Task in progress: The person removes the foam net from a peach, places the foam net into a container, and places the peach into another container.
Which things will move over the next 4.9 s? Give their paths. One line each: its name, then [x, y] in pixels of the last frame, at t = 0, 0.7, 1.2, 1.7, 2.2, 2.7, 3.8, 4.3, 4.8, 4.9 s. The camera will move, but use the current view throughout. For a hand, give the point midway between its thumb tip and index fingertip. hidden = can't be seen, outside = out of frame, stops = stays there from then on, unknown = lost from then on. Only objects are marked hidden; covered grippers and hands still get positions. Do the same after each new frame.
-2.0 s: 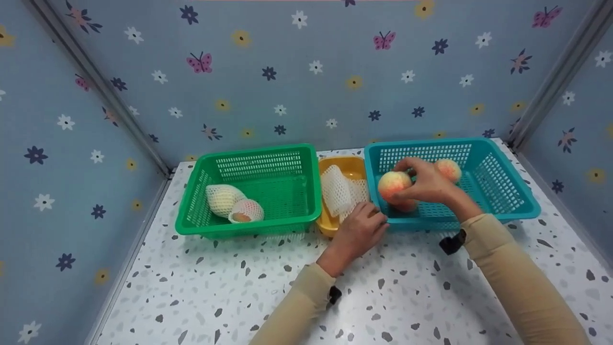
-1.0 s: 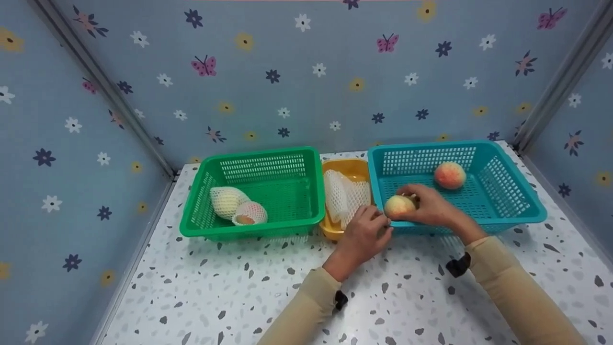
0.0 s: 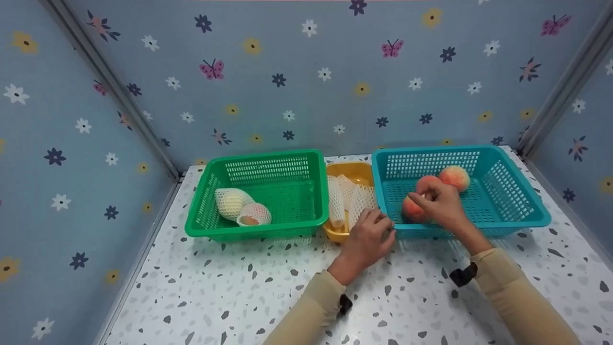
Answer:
red-blushed peach: [254, 217] [254, 217] [254, 217] [255, 216] [256, 216] [257, 214] [292, 203] [331, 222] [355, 237] [360, 241]
white foam net: [255, 214] [255, 214] [255, 214] [255, 214] [263, 216] [264, 213] [298, 200] [341, 216] [361, 233] [365, 236]
left hand: [387, 225] [375, 236] [277, 220] [262, 202] [257, 209] [259, 207] [288, 198] [332, 217] [345, 232] [350, 233]
right hand: [407, 193] [395, 210] [387, 219] [387, 229] [391, 231] [389, 231] [389, 234] [397, 234] stops

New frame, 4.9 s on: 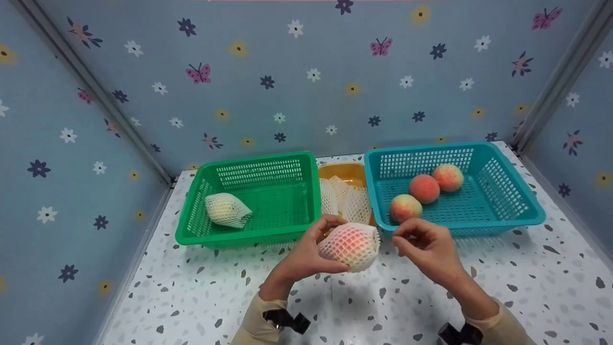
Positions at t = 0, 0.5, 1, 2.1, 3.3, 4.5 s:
red-blushed peach: [351, 246] [356, 246] [352, 246] [365, 248] [400, 235] [412, 240]
white foam net: [351, 246] [354, 248] [348, 248] [349, 249] [328, 213] [352, 198]
left hand: [341, 238] [347, 239] [343, 238] [341, 242] [310, 214] [342, 191]
right hand: [386, 234] [373, 239] [364, 245] [360, 246] [396, 234] [407, 235]

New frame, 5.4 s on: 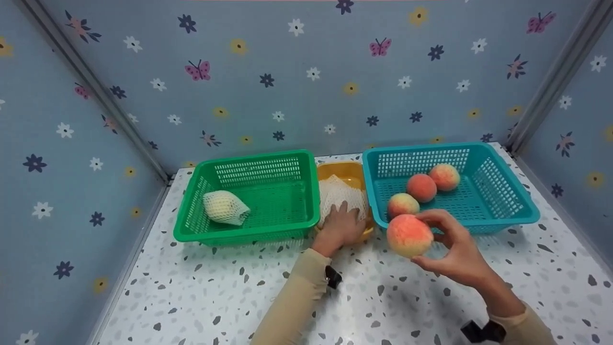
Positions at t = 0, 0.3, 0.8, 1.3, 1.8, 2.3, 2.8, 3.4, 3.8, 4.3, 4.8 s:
red-blushed peach: [409, 236] [410, 236] [414, 234] [422, 220] [416, 194] [405, 189] [394, 202] [395, 209] [394, 209] [396, 215] [396, 215]
left hand: [355, 209] [353, 210] [350, 205] [359, 209] [380, 224] [381, 224] [380, 224] [380, 223] [380, 224] [376, 228] [369, 246]
right hand: [405, 232] [406, 232] [410, 231] [420, 217] [412, 189] [401, 183] [386, 196] [387, 205] [389, 193] stops

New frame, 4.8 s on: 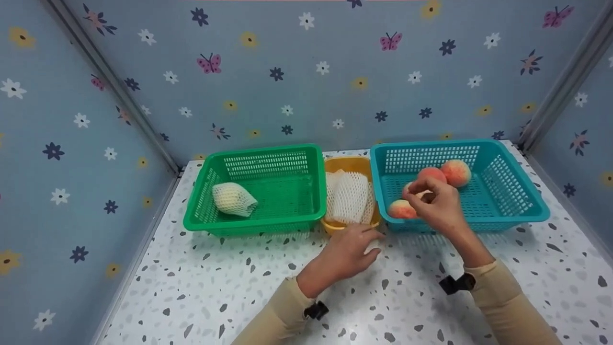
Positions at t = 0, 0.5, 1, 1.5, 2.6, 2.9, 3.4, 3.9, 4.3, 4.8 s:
pale yellow peach: [229, 198] [229, 198] [233, 199] [233, 199] [243, 187] [255, 179] [287, 204] [321, 212] [340, 220] [349, 225]
white foam net: [234, 199] [234, 199] [240, 200] [240, 200] [250, 188] [261, 180] [293, 204] [327, 213] [348, 220] [358, 226]
left hand: [375, 240] [303, 227] [232, 189] [227, 194] [240, 181] [251, 177] [285, 198] [317, 208] [339, 215] [350, 222]
right hand: [399, 189] [395, 207] [389, 218] [389, 225] [394, 229] [394, 226] [388, 222] [380, 225] stops

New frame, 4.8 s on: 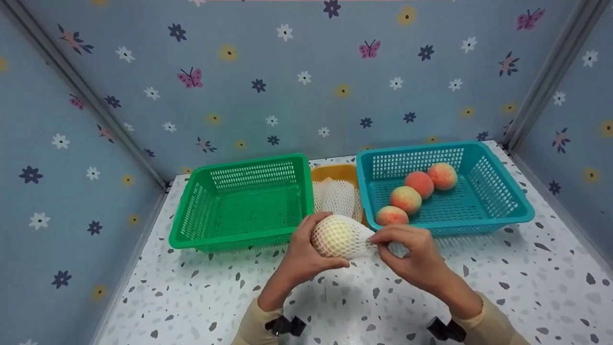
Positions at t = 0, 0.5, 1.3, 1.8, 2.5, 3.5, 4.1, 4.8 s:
pale yellow peach: [334, 237] [339, 238] [348, 248] [352, 250] [370, 248] [384, 240] [389, 243] [391, 243]
white foam net: [343, 238] [346, 237] [345, 247] [344, 248] [342, 247] [314, 189] [327, 168] [345, 191]
left hand: [335, 233] [339, 233] [344, 241] [340, 245] [319, 241] [301, 197] [317, 167] [342, 192]
right hand: [365, 239] [360, 238] [345, 249] [346, 251] [365, 247] [380, 240] [385, 242] [388, 242]

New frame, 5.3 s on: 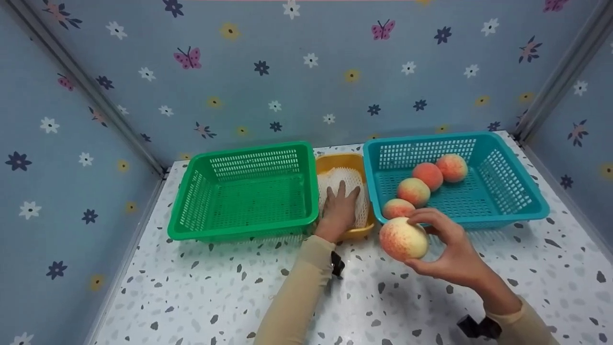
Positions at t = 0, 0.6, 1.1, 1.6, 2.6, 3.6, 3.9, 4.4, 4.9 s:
pale yellow peach: [403, 239] [404, 232] [425, 227] [440, 212] [403, 174] [388, 178] [388, 185] [388, 187] [392, 187]
left hand: [347, 193] [349, 191] [355, 186] [379, 216] [385, 219] stops
right hand: [399, 238] [400, 230] [422, 226] [436, 208] [393, 168] [374, 174] [373, 178] [375, 180] [386, 162]

